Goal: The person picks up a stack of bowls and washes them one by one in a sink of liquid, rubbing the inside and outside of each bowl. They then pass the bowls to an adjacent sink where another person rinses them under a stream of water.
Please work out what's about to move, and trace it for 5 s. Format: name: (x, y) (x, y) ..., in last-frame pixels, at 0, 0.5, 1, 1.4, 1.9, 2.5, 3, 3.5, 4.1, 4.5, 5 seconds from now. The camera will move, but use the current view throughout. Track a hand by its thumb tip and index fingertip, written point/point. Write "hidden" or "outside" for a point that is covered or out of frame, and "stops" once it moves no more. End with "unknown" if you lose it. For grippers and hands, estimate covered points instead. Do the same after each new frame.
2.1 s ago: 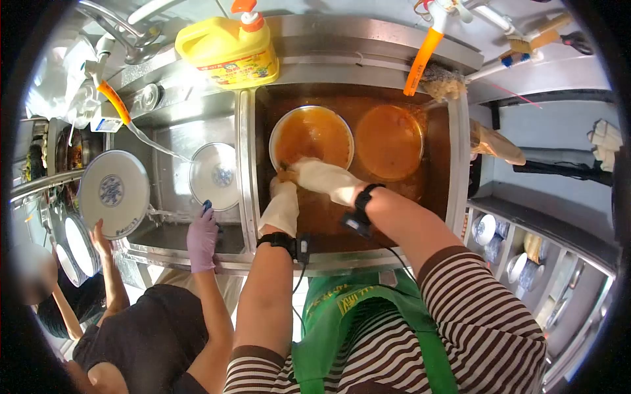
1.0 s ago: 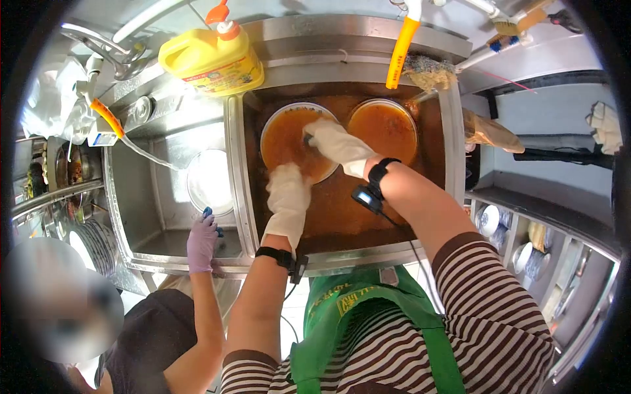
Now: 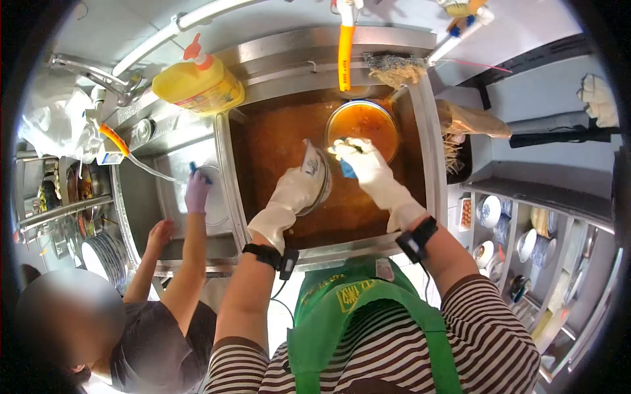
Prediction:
white bowl with blue pattern: (314, 178) (306, 187) (283, 176) (277, 209) (159, 193) (205, 185) stops
blue scouring sponge: (348, 167) (339, 167) (309, 157) (323, 190) (335, 220) (333, 218) (327, 205) (324, 197) (320, 189) (319, 193) (317, 197)
left hand: (318, 179)/(313, 176) (266, 227)/(273, 218) (307, 204)/(306, 193) (291, 229)/(293, 212) (171, 199)/(174, 189) (226, 182)/(226, 181) (277, 193)/(271, 188) (271, 198)/(271, 204) (284, 202)/(280, 197) (290, 198)/(287, 192) (293, 202)/(288, 197)
right hand: (338, 155)/(334, 148) (329, 141)/(316, 152) (318, 164)/(306, 158) (321, 190)/(318, 184) (341, 223)/(333, 214) (342, 222)/(332, 212) (318, 193)/(316, 187) (292, 196)/(293, 193) (332, 188)/(333, 186) (282, 179)/(281, 174) (304, 164)/(300, 160)

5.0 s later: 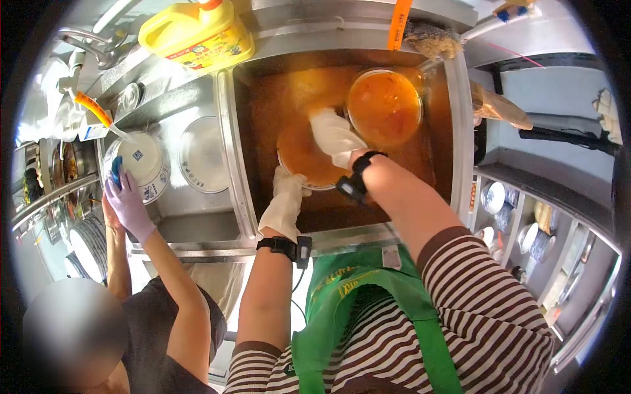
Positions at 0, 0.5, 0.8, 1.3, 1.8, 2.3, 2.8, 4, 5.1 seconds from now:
white bowl with blue pattern: (314, 152) (309, 153) (308, 152) (303, 147) (307, 174) (289, 170) (295, 163) (285, 202) (166, 126)
blue scouring sponge: (332, 171) (330, 177) (324, 176) (313, 175) (311, 173) (308, 170) hidden hidden hidden
left hand: (303, 176)/(297, 169) (296, 177)/(289, 168) (297, 177)/(288, 165) (286, 163)/(283, 164) (274, 175)/(287, 162) (303, 172)/(300, 164) (296, 210)/(300, 193) (303, 221)/(301, 206) (164, 133)/(170, 125)
right hand: (319, 133)/(314, 128) (331, 167)/(331, 166) (301, 148)/(298, 143) (313, 184)/(314, 172) (335, 140)/(335, 138) (312, 180)/(303, 162) (344, 143)/(334, 131) (353, 208)/(357, 201) (347, 206)/(351, 201)

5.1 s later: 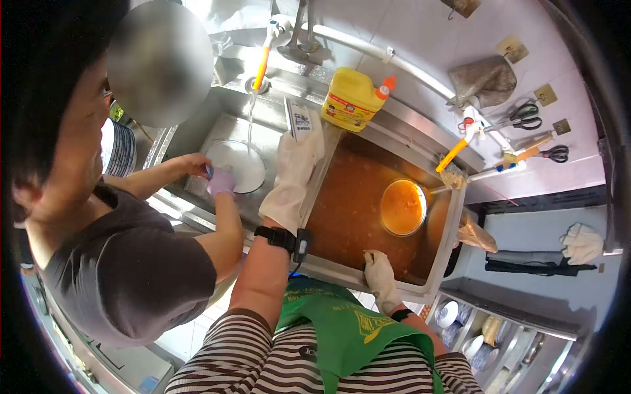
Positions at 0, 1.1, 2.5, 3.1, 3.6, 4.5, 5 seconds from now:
white bowl with blue pattern: (304, 131) (283, 165) stops
white bowl with blue pattern: (403, 207) (403, 207) (392, 215) (395, 215) (392, 218) (410, 227) (412, 222)
blue scouring sponge: hidden (384, 246) (378, 227) (376, 219) (393, 221) (425, 223) (404, 227)
left hand: (318, 136)/(310, 133) (366, 194)/(358, 196) (364, 221)/(356, 214) (365, 218)/(360, 213) (373, 241)/(376, 237) (384, 233)/(386, 231) (396, 214)/(398, 206)
right hand: (367, 253)/(367, 254) (391, 226)/(390, 221) (380, 227)/(379, 224) (379, 218)/(375, 213) (391, 229)/(388, 228) (427, 211)/(416, 208) (407, 212)/(392, 209)

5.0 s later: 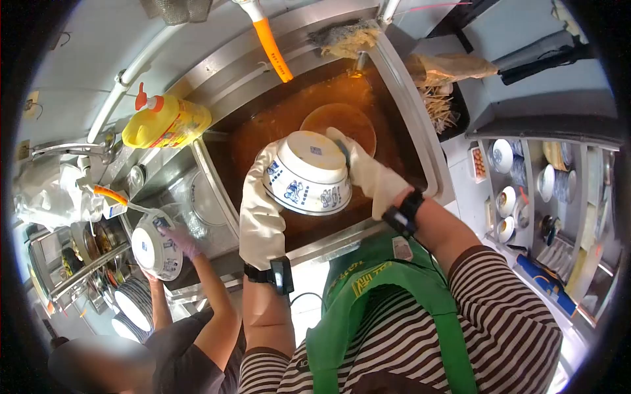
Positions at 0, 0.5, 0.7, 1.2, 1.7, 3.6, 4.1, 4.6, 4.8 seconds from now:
white bowl with blue pattern: (308, 173) (281, 178) (288, 179) (254, 173) (188, 196) hidden hidden hidden hidden
white bowl with blue pattern: (340, 133) (340, 133) (340, 133) (340, 133) (340, 133) (325, 149) stops
blue scouring sponge: (342, 150) (308, 184) (309, 159) (310, 199) (336, 201) (333, 123) hidden hidden hidden
left hand: (281, 184)/(284, 166) (288, 240)/(290, 223) (296, 224)/(293, 212) (273, 190)/(277, 189) (190, 203)/(190, 203) (312, 177)/(304, 178) (307, 178)/(302, 176) (306, 178)/(298, 177) (321, 178)/(308, 166)
right hand: (329, 134)/(312, 144) (310, 153)/(288, 143) (303, 142)/(295, 132) (293, 169)/(287, 169) (334, 202)/(324, 185) (333, 124)/(334, 126) (346, 155)/(340, 153) (328, 175)/(324, 172) (324, 143)/(320, 133)

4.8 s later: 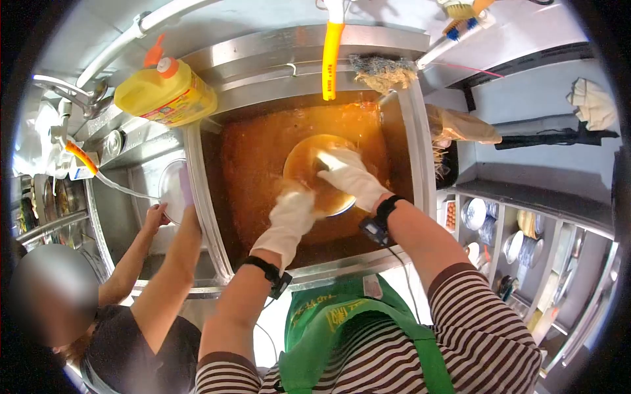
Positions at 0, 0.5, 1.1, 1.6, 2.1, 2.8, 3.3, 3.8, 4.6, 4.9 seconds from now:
white bowl with blue pattern: (322, 175) (327, 179) (327, 206) (296, 198) (264, 192) (166, 199) (179, 197) (175, 192) stops
white bowl with blue pattern: hidden hidden hidden (341, 188) (341, 188) (341, 188) (341, 188) (311, 194) (313, 183) (317, 189)
blue scouring sponge: hidden (361, 163) (353, 189) (344, 215) (331, 225) (335, 241) (334, 236) hidden hidden hidden
left hand: (311, 203)/(300, 187) (323, 216)/(319, 216) (333, 182)/(340, 174) (276, 200)/(280, 197) (303, 234)/(293, 229) (173, 195)/(171, 194) (191, 197)/(188, 196) (288, 198)/(284, 205) (298, 203)/(297, 202) (295, 219)/(297, 211)
right hand: (324, 168)/(324, 157) (358, 168)/(357, 158) (330, 176)/(326, 160) (331, 201)/(319, 192) (322, 200)/(318, 208) (333, 237)/(334, 228) (332, 236)/(334, 227) (318, 177)/(331, 169) (327, 164)/(324, 152) (333, 230)/(327, 223)

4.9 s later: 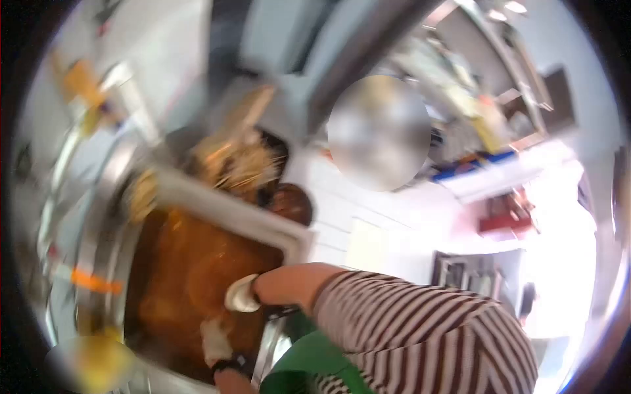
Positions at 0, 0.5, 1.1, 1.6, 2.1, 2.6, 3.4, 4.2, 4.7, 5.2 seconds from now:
white bowl with blue pattern: (219, 288) hidden hidden (203, 311) (199, 326) (206, 324) (202, 338) (177, 352) (158, 392) (153, 374)
left hand: (223, 330)/(219, 323) (201, 309)/(205, 313) (184, 294)/(196, 296) (210, 313)/(216, 310) (200, 328)/(193, 324) (184, 327)/(180, 320) (198, 352)/(191, 344) (216, 387)/(210, 392) outside (158, 389)/(162, 390)
right hand: (252, 302)/(245, 302) (210, 294)/(205, 285) (220, 305)/(218, 302) (245, 304)/(225, 277) (221, 283)/(215, 276) (158, 312)/(158, 313) (176, 333)/(170, 322) (244, 336)/(246, 325) (241, 326)/(243, 317) (240, 325)/(241, 317)

